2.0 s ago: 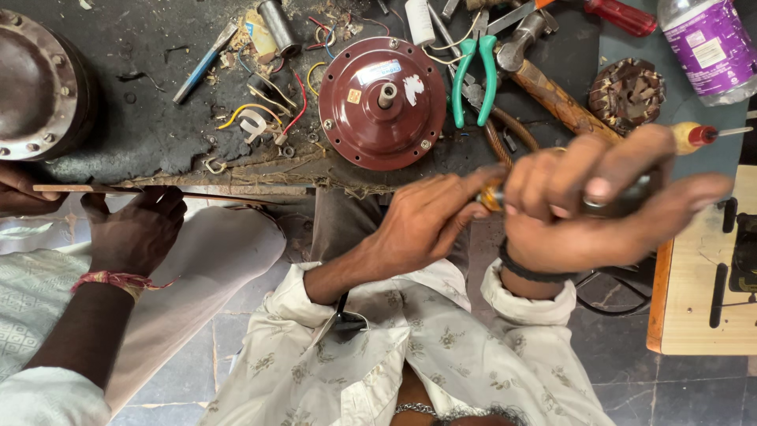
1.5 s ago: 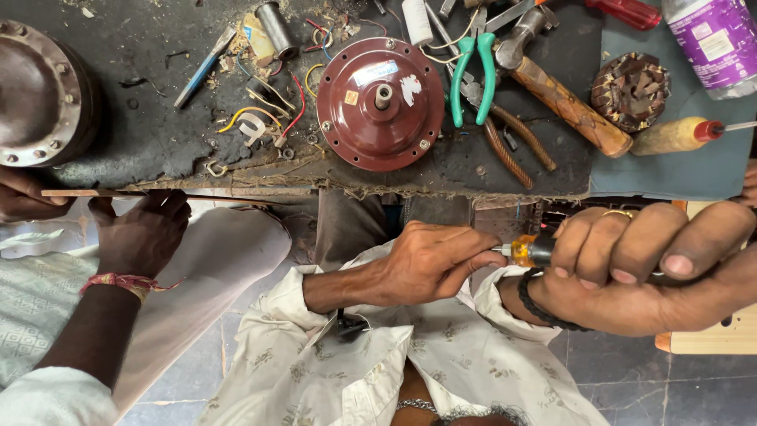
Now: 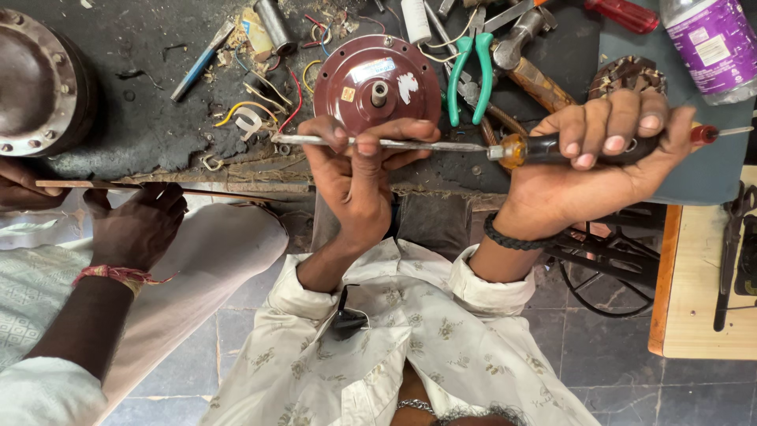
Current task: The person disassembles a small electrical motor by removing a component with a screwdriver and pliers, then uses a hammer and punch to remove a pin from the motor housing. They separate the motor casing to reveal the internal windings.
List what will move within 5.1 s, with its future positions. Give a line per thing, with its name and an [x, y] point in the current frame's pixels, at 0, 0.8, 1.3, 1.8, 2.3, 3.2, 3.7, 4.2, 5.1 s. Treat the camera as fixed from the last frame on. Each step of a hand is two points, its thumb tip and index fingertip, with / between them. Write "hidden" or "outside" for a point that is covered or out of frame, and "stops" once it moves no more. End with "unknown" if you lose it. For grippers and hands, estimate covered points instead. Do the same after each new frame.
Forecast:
black and amber handled screwdriver: [509, 150] [508, 147] [502, 151] [482, 166] [512, 139] [441, 132] [454, 134] [464, 135] [483, 191]
left hand: [361, 139]/[350, 133] [367, 141]/[357, 135] [371, 145]/[363, 144] [396, 136]/[390, 138] [421, 152]/[416, 131] [424, 150]/[417, 133] [425, 157]/[421, 141] [423, 152]/[420, 133] [423, 152]/[421, 133]
right hand: [692, 117]/[635, 143] [683, 110]/[630, 136] [677, 129]/[621, 150] [699, 209]/[597, 205] [722, 147]/[601, 136] [476, 98]/[441, 128] [414, 318]/[426, 305] [486, 165]/[440, 122] [535, 199]/[508, 131]

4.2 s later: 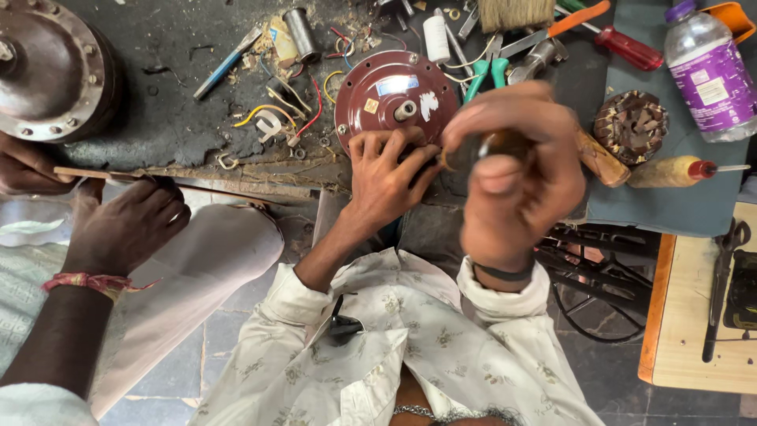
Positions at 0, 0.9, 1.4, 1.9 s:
black and amber handled screwdriver: [487, 148] [504, 200] [496, 158] [508, 195]
right hand: [509, 176]/[463, 136] [553, 209]/[530, 147] [599, 182]/[526, 122] [610, 219]/[533, 147]

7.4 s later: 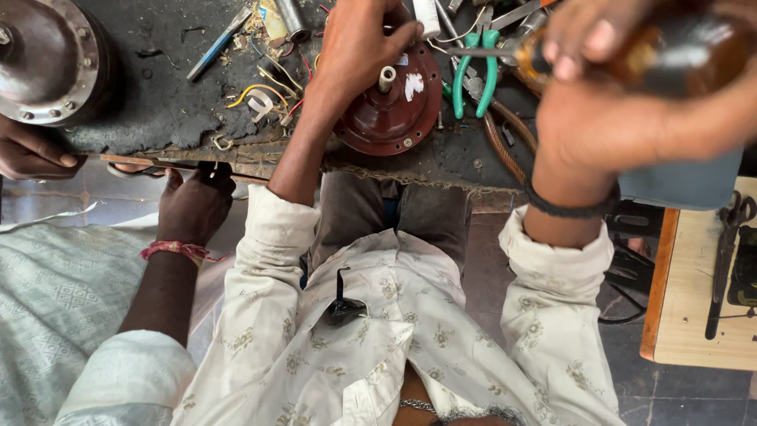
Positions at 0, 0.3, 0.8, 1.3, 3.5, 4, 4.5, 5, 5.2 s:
maroon round fan motor: [384, 95] [385, 93] [374, 105] [382, 102] [387, 114] [390, 96] [393, 104] [387, 99] [387, 99]
black and amber handled screwdriver: [556, 54] [535, 104] [371, 37] hidden hidden [374, 21] [555, 67] [514, 79] [515, 78]
left hand: [414, 23]/[404, 18] [326, 47]/[333, 28] [320, 90]/[320, 66] [336, 105]/[323, 74] [341, 77]/[339, 59] [342, 83]/[330, 52] [335, 87]/[325, 79] [319, 119]/[315, 103] [356, 146]/[352, 127]
right hand: outside/[636, 20] outside/[660, 69] outside/[356, 7] unknown

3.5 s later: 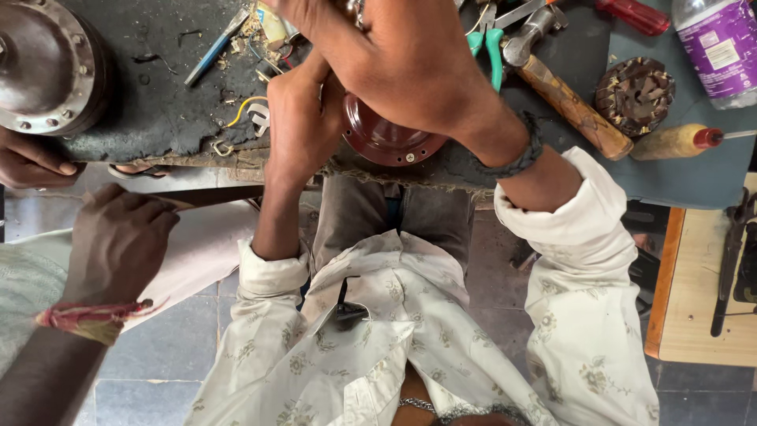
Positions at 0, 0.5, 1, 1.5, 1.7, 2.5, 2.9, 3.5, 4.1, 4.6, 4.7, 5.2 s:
maroon round fan motor: [390, 118] [393, 101] [396, 109] [391, 103] [391, 103] [390, 100] [394, 98] [391, 99] stops
black and amber handled screwdriver: hidden [378, 26] [561, 71] [519, 83] stops
left hand: [344, 81]/[342, 63] [344, 87]/[333, 55] [338, 90]/[328, 82] [321, 123]/[318, 107] [359, 151]/[354, 132] [414, 159]/[405, 145] [399, 175]/[410, 150] [393, 170]/[402, 143] [389, 176]/[401, 148] [324, 114]/[315, 98] [319, 111]/[310, 95] [300, 116]/[297, 102]

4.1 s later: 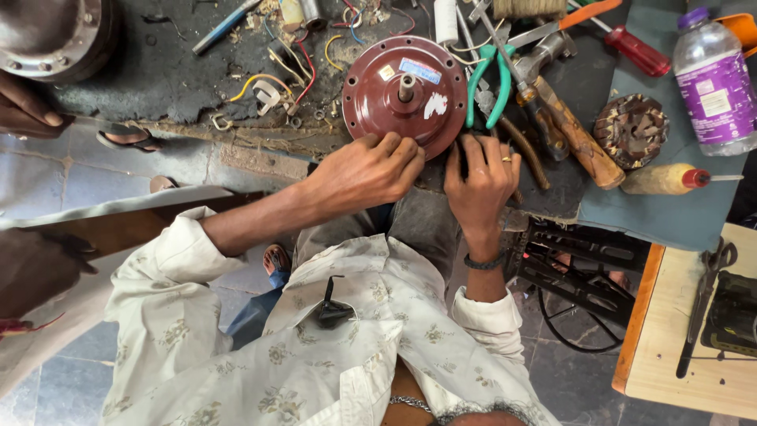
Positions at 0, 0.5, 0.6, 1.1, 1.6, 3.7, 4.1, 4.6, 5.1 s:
maroon round fan motor: [405, 98] [404, 99] [404, 99] [404, 99] [395, 84] [398, 67] stops
wooden-handled ball-peen hammer: [569, 121] [569, 121] [569, 121] [569, 121] [569, 121] [658, 94] [484, 153] [540, 159] [577, 188]
left hand: [396, 173]/[411, 146] [340, 104]/[333, 87] [334, 100]/[328, 84] [317, 102]/[316, 88] [353, 103]/[327, 58] [399, 16]/[391, 16] [387, 11]/[374, 22] [389, 17]/[374, 28] [381, 12]/[369, 26]
right hand: [456, 146]/[464, 135] [454, 146]/[464, 135] [455, 146]/[464, 135] [395, 104]/[436, 106] [440, 37]/[428, 72] [751, 37]/[733, 23] [461, 158]/[472, 141] [514, 161]/[530, 144] [536, 170]/[561, 156]

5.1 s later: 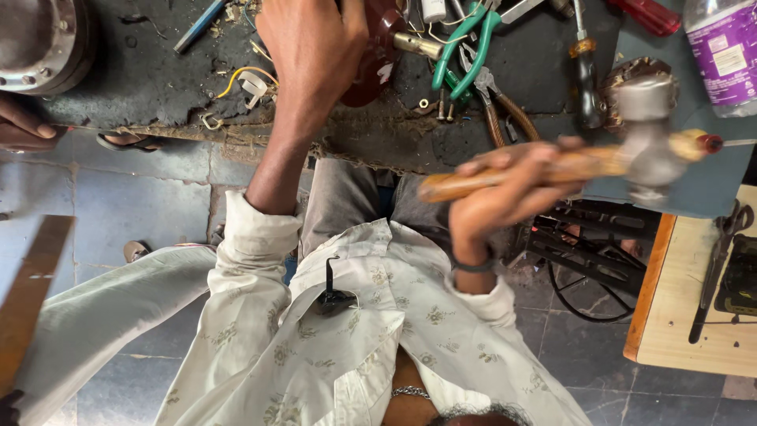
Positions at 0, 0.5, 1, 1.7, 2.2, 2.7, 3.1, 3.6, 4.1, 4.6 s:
maroon round fan motor: [373, 47] [378, 47] [382, 47] [378, 48] [386, 46] [389, 36] [365, 55] [350, 66] [380, 73] [380, 56]
wooden-handled ball-peen hammer: [574, 164] [566, 162] [524, 142] [535, 140] [485, 141] [518, 56] [528, 76] stops
left hand: outside/[339, 2] outside/[353, 1] outside outside/[338, 5] outside/[352, 15] [405, 21]/outside [343, 25]/outside [285, 49]/[281, 14] [312, 48]/[319, 25] [323, 23]/outside
right hand: [530, 147]/[556, 130] [513, 150]/[546, 128] [486, 145]/[503, 123] [496, 139]/[501, 119] [476, 147]/[476, 125] [514, 73]/[542, 31] [452, 37]/[450, 11] [416, 36]/[418, 10] [412, 55]/[434, 18] [417, 36]/outside

